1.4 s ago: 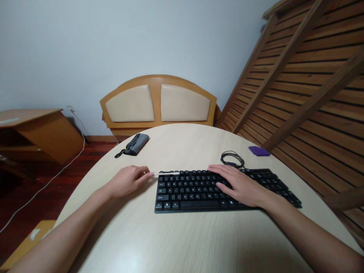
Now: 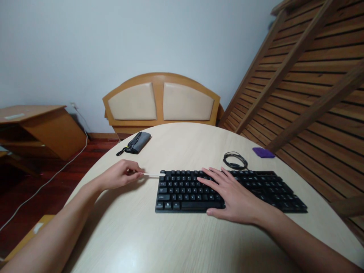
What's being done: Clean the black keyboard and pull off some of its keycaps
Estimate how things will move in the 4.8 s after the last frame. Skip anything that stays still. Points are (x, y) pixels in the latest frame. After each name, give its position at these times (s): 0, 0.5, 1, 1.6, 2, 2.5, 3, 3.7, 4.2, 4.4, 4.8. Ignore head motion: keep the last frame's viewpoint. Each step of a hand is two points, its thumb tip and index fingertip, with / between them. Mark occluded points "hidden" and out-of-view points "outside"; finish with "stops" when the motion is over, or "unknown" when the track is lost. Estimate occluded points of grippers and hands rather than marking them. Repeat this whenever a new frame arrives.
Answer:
black wired keyboard: (225, 191) (225, 191) (227, 190) (227, 190) (227, 190) (225, 191) (225, 191) (221, 190) (218, 196) stops
small white cleaning brush: (152, 174) (152, 174) (151, 173) (148, 174) (158, 174) (164, 174) (170, 175) (179, 174) (185, 179) stops
left hand: (144, 174)/(143, 179) (144, 174)/(143, 179) (143, 173)/(143, 177) (139, 172)/(140, 174) (149, 175)/(152, 176) (153, 174)/(156, 176) (152, 176)/(162, 175) (163, 177)/(170, 177) (167, 181)/(178, 181) (164, 181)/(175, 182) (164, 181)/(174, 181)
right hand: (208, 212)/(197, 179) (208, 213)/(197, 179) (208, 213)/(197, 179) (207, 212)/(197, 179) (207, 212)/(197, 179) (208, 213)/(197, 179) (210, 213)/(199, 178) (213, 210)/(203, 173) (210, 219)/(199, 177) (210, 221)/(198, 178) unknown

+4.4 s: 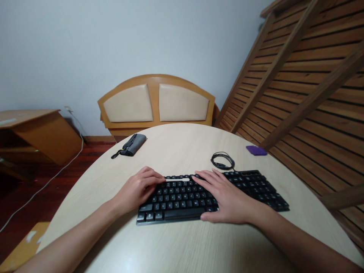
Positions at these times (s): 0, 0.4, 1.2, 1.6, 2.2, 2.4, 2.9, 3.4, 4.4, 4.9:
small white cleaning brush: (176, 180) (176, 180) (175, 184) (174, 184) (165, 181) (157, 180) (169, 180) (153, 179) (143, 179) (150, 178)
left hand: (157, 183)/(168, 183) (157, 182)/(167, 182) (157, 198)/(167, 195) (158, 197)/(166, 198) (146, 184)/(154, 185) (142, 179)/(145, 182) (152, 182)/(158, 184) (139, 178)/(143, 180) (134, 176)/(132, 178) (141, 176)/(141, 178)

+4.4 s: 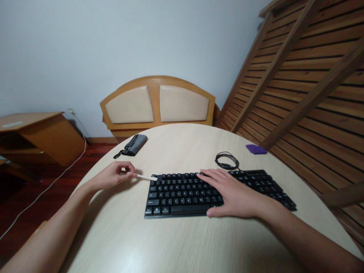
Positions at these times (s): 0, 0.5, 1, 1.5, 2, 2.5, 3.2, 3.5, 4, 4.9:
black wired keyboard: (216, 193) (216, 193) (213, 193) (207, 194) (199, 198) (199, 199) (196, 198) (187, 199) (181, 200) (167, 201)
small white cleaning brush: (145, 177) (152, 177) (165, 177) (169, 178) (178, 181) (186, 182) (184, 181) (185, 182) (186, 182) (188, 183)
left hand: (136, 174)/(134, 177) (143, 175)/(144, 177) (149, 177)/(157, 177) (148, 178)/(158, 178) (159, 183)/(167, 182) (164, 186)/(175, 184) (162, 183)/(172, 182) (162, 184)/(173, 183) (162, 185)/(174, 183) (164, 186)/(176, 184)
right hand: (208, 217)/(197, 176) (208, 216)/(197, 176) (209, 221)/(195, 176) (218, 220)/(202, 173) (209, 225)/(195, 176) (207, 223)/(194, 176) (225, 219)/(209, 177) (213, 221)/(201, 177) (217, 217)/(203, 174) (205, 210)/(200, 176)

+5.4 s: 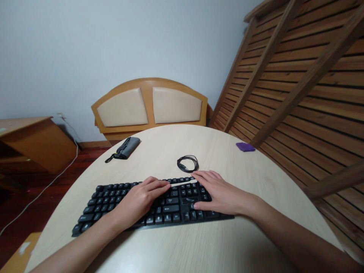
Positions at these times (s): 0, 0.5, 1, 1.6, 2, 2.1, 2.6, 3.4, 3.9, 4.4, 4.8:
small white cleaning brush: (183, 184) (182, 183) (180, 182) (182, 182) (185, 187) (185, 187) (193, 188) (201, 186) (209, 186) (190, 187) (180, 188)
left hand: (151, 192)/(173, 185) (157, 188)/(169, 185) (156, 186)/(168, 183) (156, 187)/(169, 183) (157, 192)/(172, 188) (158, 192)/(171, 188) (166, 195)/(179, 191) (175, 190)/(187, 186) (184, 191)/(196, 187) (162, 191)/(176, 188) (152, 191)/(166, 190)
right hand: (194, 209)/(190, 175) (194, 208)/(191, 175) (194, 207)/(190, 174) (194, 206)/(190, 175) (199, 205)/(192, 175) (203, 204)/(195, 176) (217, 201)/(204, 178) (220, 201)/(206, 179) stops

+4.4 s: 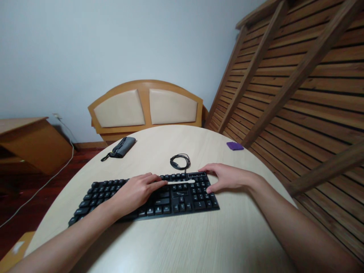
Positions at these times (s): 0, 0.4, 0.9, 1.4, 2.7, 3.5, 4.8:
black wired keyboard: (149, 196) (148, 196) (149, 195) (151, 195) (176, 190) (184, 190) (190, 188)
small white cleaning brush: (181, 182) (172, 183) (169, 183) (169, 183) (169, 182) (167, 181) (157, 180)
left hand: (155, 186)/(168, 183) (146, 186)/(159, 185) (141, 186)/(155, 184) (140, 186)/(155, 184) (140, 185)/(156, 183) (138, 185)/(155, 182) (130, 182)/(145, 180)
right hand: (208, 193)/(197, 175) (208, 193)/(197, 174) (201, 195)/(192, 171) (193, 212)/(178, 174) (194, 211)/(182, 172) (203, 209)/(190, 170) (210, 208)/(193, 170)

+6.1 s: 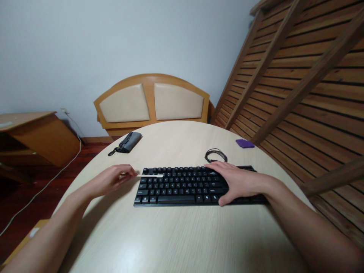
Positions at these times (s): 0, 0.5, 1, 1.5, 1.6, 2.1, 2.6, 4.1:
small white cleaning brush: (149, 175) (144, 176) (138, 175) (134, 175) (133, 175) (134, 179) (132, 179) (135, 180)
left hand: (133, 176)/(134, 179) (132, 174)/(131, 176) (131, 171)/(123, 174) (126, 169)/(117, 173) (126, 169)/(116, 173) (128, 173)/(118, 176) stops

